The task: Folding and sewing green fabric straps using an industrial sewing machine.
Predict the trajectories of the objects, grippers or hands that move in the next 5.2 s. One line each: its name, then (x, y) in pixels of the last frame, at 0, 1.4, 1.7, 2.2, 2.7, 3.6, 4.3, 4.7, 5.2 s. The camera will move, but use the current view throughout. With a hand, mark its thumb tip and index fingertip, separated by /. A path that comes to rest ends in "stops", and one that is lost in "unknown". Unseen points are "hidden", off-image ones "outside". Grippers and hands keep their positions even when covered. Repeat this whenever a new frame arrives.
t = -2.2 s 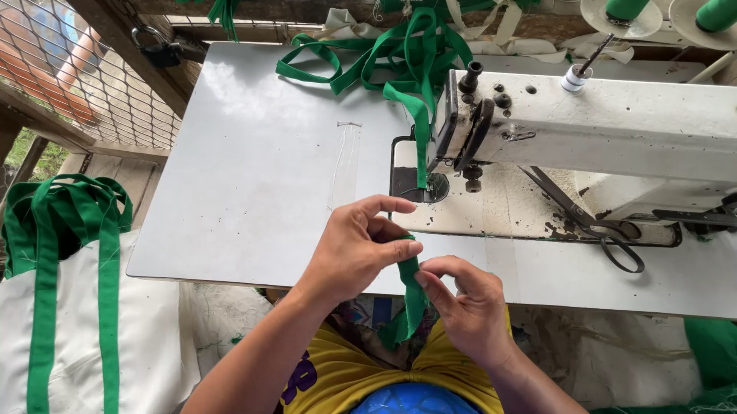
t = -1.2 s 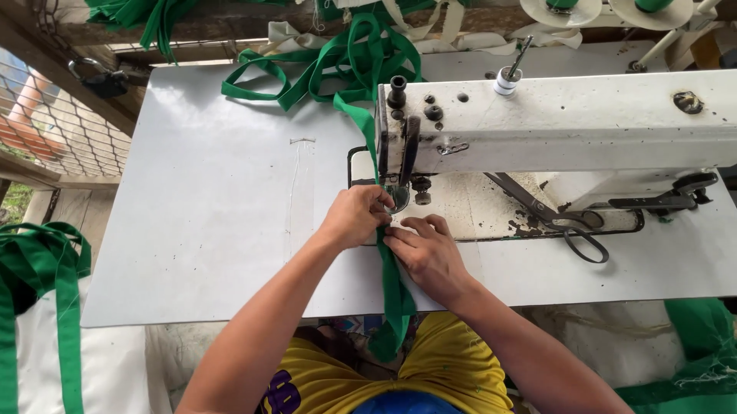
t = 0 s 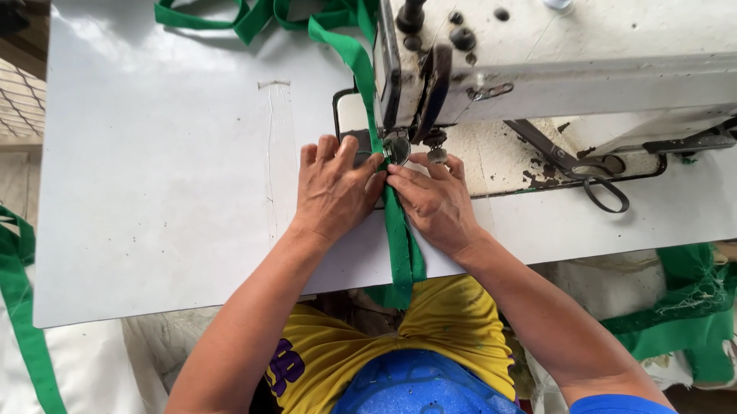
green fabric strip: (398, 241) (389, 251) (391, 294) (400, 310) (405, 314) (404, 337) (406, 345) (403, 355) (400, 358)
left hand: (384, 173)/(378, 159) (383, 220)/(364, 228) (407, 362)/(390, 322) (405, 374)/(387, 350) (404, 383)/(390, 361) (405, 407)/outside (412, 410)/(403, 409) outside outside
right hand: (396, 186)/(393, 182) (394, 302)/(400, 305) (389, 374)/(401, 379) (413, 380)/(430, 396) (419, 370)/(429, 390) (419, 391)/(434, 401) (415, 399)/(427, 408) outside outside

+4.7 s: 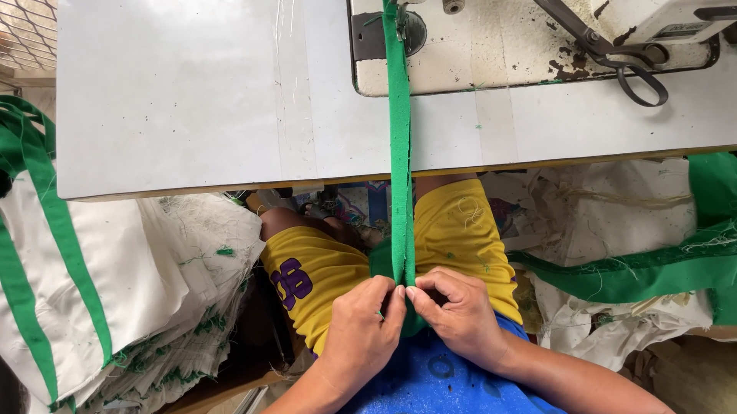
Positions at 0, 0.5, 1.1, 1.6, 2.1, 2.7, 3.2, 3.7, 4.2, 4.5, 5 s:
green fabric strip: (402, 236) (399, 237) (396, 237) (390, 217) (408, 208) (411, 221) (419, 217) (420, 212) (421, 218) stops
left hand: (400, 290)/(392, 301) (398, 294)/(381, 312) (402, 304)/(390, 319) (381, 308)/(382, 315) (433, 310)/(415, 302) (402, 176)/(425, 166) (409, 182)/(416, 180) (413, 178)/(411, 180) (416, 190)/(408, 197) (412, 183)/(410, 192) (412, 190)/(409, 202)
right hand: (409, 291)/(410, 293) (407, 293)/(406, 290) (403, 303)/(400, 295) (412, 304)/(400, 288) (427, 296)/(423, 286) (418, 287)/(407, 280) (431, 283)/(412, 272) (429, 274)/(428, 274) (433, 276)/(421, 268) stops

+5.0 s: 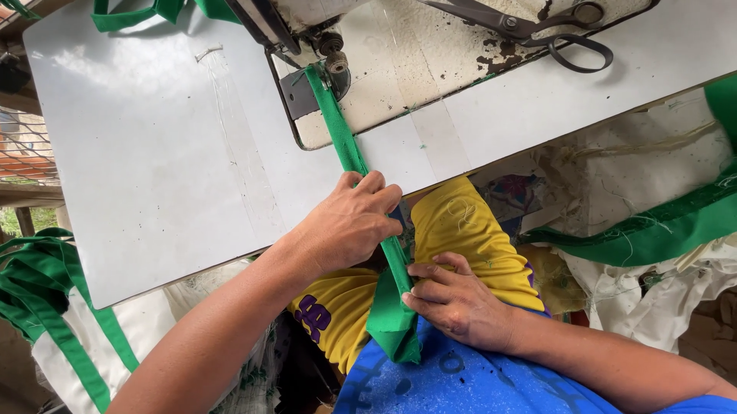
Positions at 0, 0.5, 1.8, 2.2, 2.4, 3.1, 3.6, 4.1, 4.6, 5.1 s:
green fabric strip: (394, 255) (392, 256) (383, 242) (386, 242) (383, 241) (374, 240) stops
left hand: (380, 225)/(380, 237) (382, 227)/(382, 237) (346, 152)/(345, 165) (350, 158)/(362, 167) (356, 166)/(355, 174) (356, 180)/(358, 192) (366, 188)/(361, 194) (357, 180)/(343, 200) (360, 186)/(360, 194) (360, 188)/(345, 142)
right hand: (416, 305)/(405, 299) (424, 302)/(408, 300) (415, 308)/(403, 307) (411, 309)/(407, 307) (407, 311)/(403, 307) (403, 306)/(393, 308) (407, 310)/(394, 309) (401, 311)/(398, 311) (405, 305)/(394, 304) (400, 316)/(389, 313)

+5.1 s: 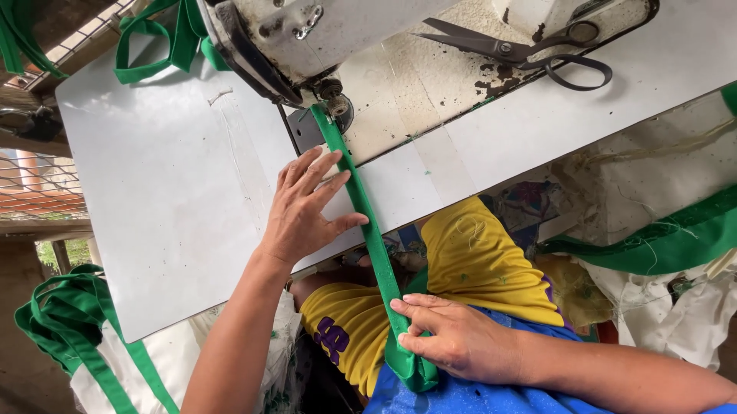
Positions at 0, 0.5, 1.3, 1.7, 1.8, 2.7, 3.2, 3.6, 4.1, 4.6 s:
green fabric strip: (382, 267) (383, 263) (385, 258) (387, 276) (384, 269) (384, 269) (367, 232) (356, 198) (350, 187) (350, 191)
left hand: (367, 219)/(349, 176) (366, 205)/(352, 160) (373, 215)/(367, 172) (373, 253)/(385, 230) (343, 170)/(340, 139) (379, 243)/(369, 223) (361, 201)/(350, 179) (340, 160)/(333, 140) (345, 162)/(344, 152) (340, 166)/(336, 154)
right hand: (414, 345)/(402, 342) (423, 347)/(411, 337) (417, 336)/(405, 296) (420, 350)/(405, 340) (421, 352)/(408, 341) (421, 351)/(406, 339) (395, 297)/(384, 289) (368, 242)/(364, 239) (359, 206)/(360, 202) (353, 189)/(347, 183)

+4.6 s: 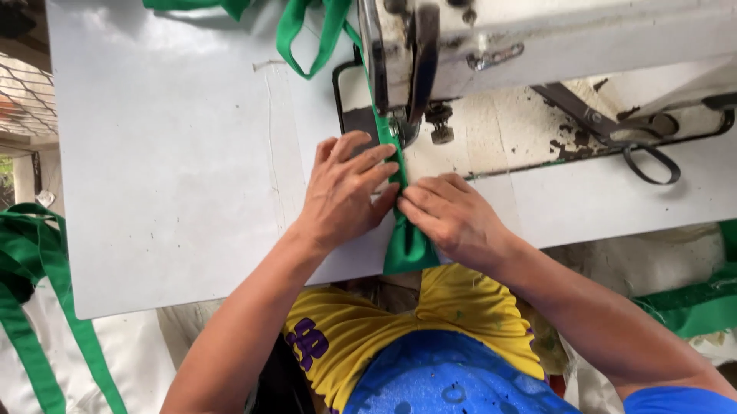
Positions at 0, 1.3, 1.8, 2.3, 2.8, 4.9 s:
green fabric strip: (402, 213) (390, 202) (394, 211) (398, 252) (418, 322) (376, 286)
left hand: (395, 182)/(395, 168) (374, 154)/(391, 140) (374, 159)/(391, 147) (351, 301)/(349, 291) (438, 403)/(440, 373) (392, 345)/(397, 337)
right hand: (411, 214)/(400, 204) (401, 166)/(394, 162) (441, 281)/(431, 279) (418, 334)/(405, 319) (457, 358)/(452, 372) outside

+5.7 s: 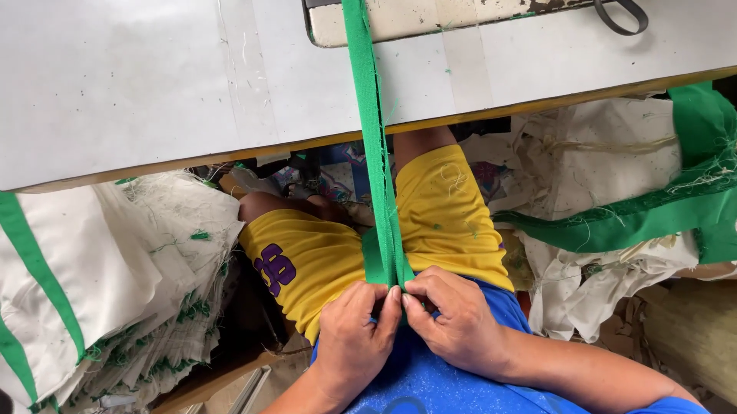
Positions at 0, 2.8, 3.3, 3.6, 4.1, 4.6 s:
green fabric strip: (388, 236) (360, 126) (353, 134) (354, 137) (406, 196) (401, 205)
left hand: (395, 292)/(386, 301) (359, 180)/(378, 161) (349, 181)/(366, 168) (352, 173)/(362, 169) (397, 163)/(385, 173) (390, 191)/(389, 198)

